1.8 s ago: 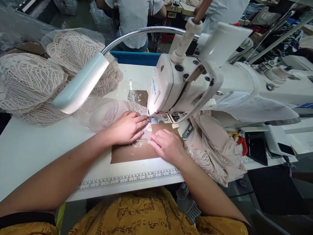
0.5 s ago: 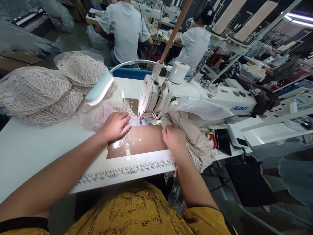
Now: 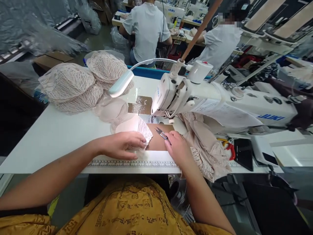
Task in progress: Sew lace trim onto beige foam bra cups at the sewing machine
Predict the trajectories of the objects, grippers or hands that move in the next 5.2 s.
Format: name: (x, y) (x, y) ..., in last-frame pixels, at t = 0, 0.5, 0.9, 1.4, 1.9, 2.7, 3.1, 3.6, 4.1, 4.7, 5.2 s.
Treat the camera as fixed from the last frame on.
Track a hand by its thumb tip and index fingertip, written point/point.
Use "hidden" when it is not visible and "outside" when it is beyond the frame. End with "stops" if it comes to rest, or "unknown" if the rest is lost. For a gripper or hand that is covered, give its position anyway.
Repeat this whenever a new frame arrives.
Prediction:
beige foam bra cup with lace: (133, 129) (132, 137) (133, 141) (134, 144) (136, 150) (136, 151) (137, 152) (140, 135) (142, 138) (136, 133) (135, 130)
metal thread snips: (163, 135) (163, 136) (163, 136) (157, 133) (152, 131) (148, 132) (151, 133) (155, 132) (156, 130) (154, 132) (152, 133)
left hand: (138, 152)/(146, 146) (135, 123)/(136, 122) (137, 126)/(137, 126) (138, 128)/(138, 128) (143, 133)/(140, 134) (145, 134)/(145, 136) (146, 135)/(147, 137) (141, 116)/(142, 115) (149, 132)/(152, 123) (145, 126)/(152, 121) (143, 124)/(152, 120)
right hand: (167, 141)/(164, 136) (165, 139)/(160, 130) (160, 138)/(156, 137) (149, 137)/(151, 139) (145, 136)/(146, 133) (147, 135)/(146, 133) (145, 135)/(148, 132) (156, 134)/(151, 128) stops

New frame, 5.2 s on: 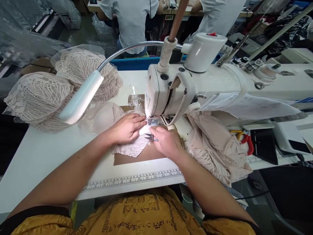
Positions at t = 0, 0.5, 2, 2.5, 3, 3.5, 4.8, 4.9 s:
beige foam bra cup with lace: (131, 138) (131, 133) (132, 182) (133, 184) (133, 179) (150, 174) (152, 176) (152, 176)
beige foam bra cup with lace: (102, 117) (102, 117) (102, 117) (102, 117) (102, 117) hidden (112, 171) (112, 171)
metal thread snips: (151, 137) (150, 136) (145, 143) (136, 152) (152, 147) (162, 143) (136, 139) (135, 140)
left hand: (138, 129)/(148, 123) (141, 133)/(144, 122) (138, 152)/(142, 152) (141, 156)/(143, 158) (125, 142)/(125, 136) unknown
right hand: (155, 138)/(148, 129) (154, 137)/(147, 129) (145, 147)/(139, 140) (140, 155)/(134, 150) (142, 152)/(137, 141) (159, 145)/(155, 146) (135, 142)/(132, 137) (133, 145)/(131, 139)

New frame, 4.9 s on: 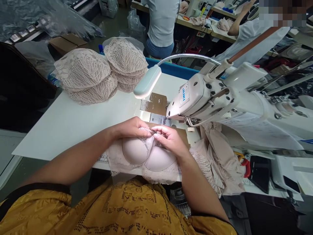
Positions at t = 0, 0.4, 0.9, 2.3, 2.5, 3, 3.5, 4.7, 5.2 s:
beige foam bra cup with lace: (133, 149) (133, 150) (133, 143) (138, 151) (138, 152) (143, 147) (152, 138) (148, 125) (147, 122)
metal thread snips: (155, 131) (157, 130) (157, 131) (154, 132) (152, 132) (163, 133) (167, 133) (163, 134) (164, 134)
left hand: (151, 136)/(149, 139) (153, 137)/(149, 140) (137, 129)/(134, 130) (152, 134)/(149, 136) (153, 136)/(148, 138) (149, 133)/(146, 133) (157, 125)/(158, 123) (157, 128)/(163, 123) (156, 124)/(163, 119)
right hand: (153, 134)/(150, 129) (152, 133)/(151, 129) (153, 133)/(153, 139) (153, 134)/(152, 132) (152, 134)/(151, 133) (157, 134)/(163, 136) (167, 135)/(161, 131) (164, 137)/(163, 128) (165, 136)/(163, 127)

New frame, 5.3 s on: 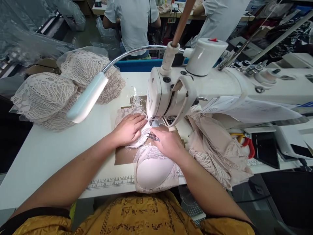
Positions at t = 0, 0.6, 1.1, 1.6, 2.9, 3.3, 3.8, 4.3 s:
beige foam bra cup with lace: (155, 170) (155, 170) (155, 170) (146, 176) (86, 137) (72, 57) (86, 69) (86, 69)
beige foam bra cup with lace: (132, 129) (125, 137) (76, 161) (64, 167) (71, 174) (26, 75) (57, 97) (45, 92)
metal thread snips: (154, 136) (165, 157) (148, 150) (142, 155) (92, 121) (82, 69) (109, 125) (209, 145)
left hand: (140, 129)/(147, 121) (127, 134)/(132, 127) (70, 155)/(72, 144) (127, 186)/(129, 173) (52, 168)/(59, 161) (17, 89)/(13, 82) (29, 100)/(32, 86) (101, 156)/(107, 142)
right hand: (153, 139)/(150, 134) (165, 159)/(168, 163) (144, 150)/(146, 156) (137, 161)/(141, 160) (83, 125)/(82, 120) (83, 74)/(73, 62) (117, 127)/(103, 124) (207, 146)/(205, 145)

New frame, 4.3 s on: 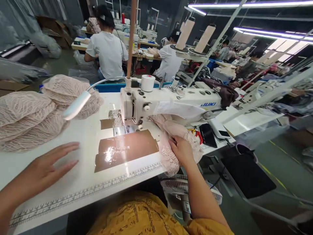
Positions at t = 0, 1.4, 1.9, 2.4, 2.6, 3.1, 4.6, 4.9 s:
metal thread snips: (173, 140) (170, 161) (125, 156) (103, 166) (98, 168) (149, 146) hidden (149, 145)
lace-covered bra cup with mesh: hidden (107, 216) (83, 186) (83, 200) (85, 198) (75, 206) (149, 159) (106, 197)
lace-covered bra cup with mesh: hidden (120, 166) (28, 187) (28, 187) (28, 187) (28, 187) (41, 167) (41, 167)
left hand: (81, 162)/(88, 148) (98, 195)/(99, 199) (84, 179)/(88, 161) (85, 196)/(91, 157) (89, 193)/(94, 155) (85, 198)/(84, 157) (71, 193)/(65, 167) (97, 202)/(104, 193)
right hand: (171, 140)/(171, 141) (165, 163)/(159, 160) (122, 165)/(114, 163) (93, 173)/(90, 175) (87, 176)/(95, 182) (138, 150)/(138, 145) (121, 195)/(120, 185) (110, 195)/(110, 199)

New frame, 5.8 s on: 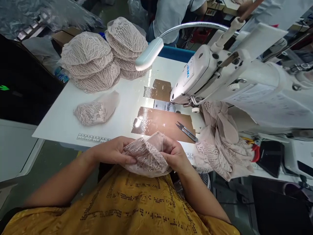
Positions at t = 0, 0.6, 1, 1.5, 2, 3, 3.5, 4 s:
lace-covered bra cup with mesh: (146, 156) (146, 149) (146, 131) (153, 137) (145, 148) (145, 148) (151, 147) (153, 102)
left hand: (138, 163)/(146, 158) (143, 137)/(143, 144) (142, 139)/(148, 128) (126, 169)/(125, 176) (140, 153)/(150, 133) (148, 137)/(145, 141) (160, 137)/(152, 140) (156, 108)/(151, 114)
right hand: (155, 155)/(148, 141) (158, 137)/(158, 141) (156, 133)/(155, 138) (163, 132)/(165, 136) (149, 139)/(148, 143) (150, 138)/(150, 138) (159, 134)/(159, 138) (183, 121)/(177, 121)

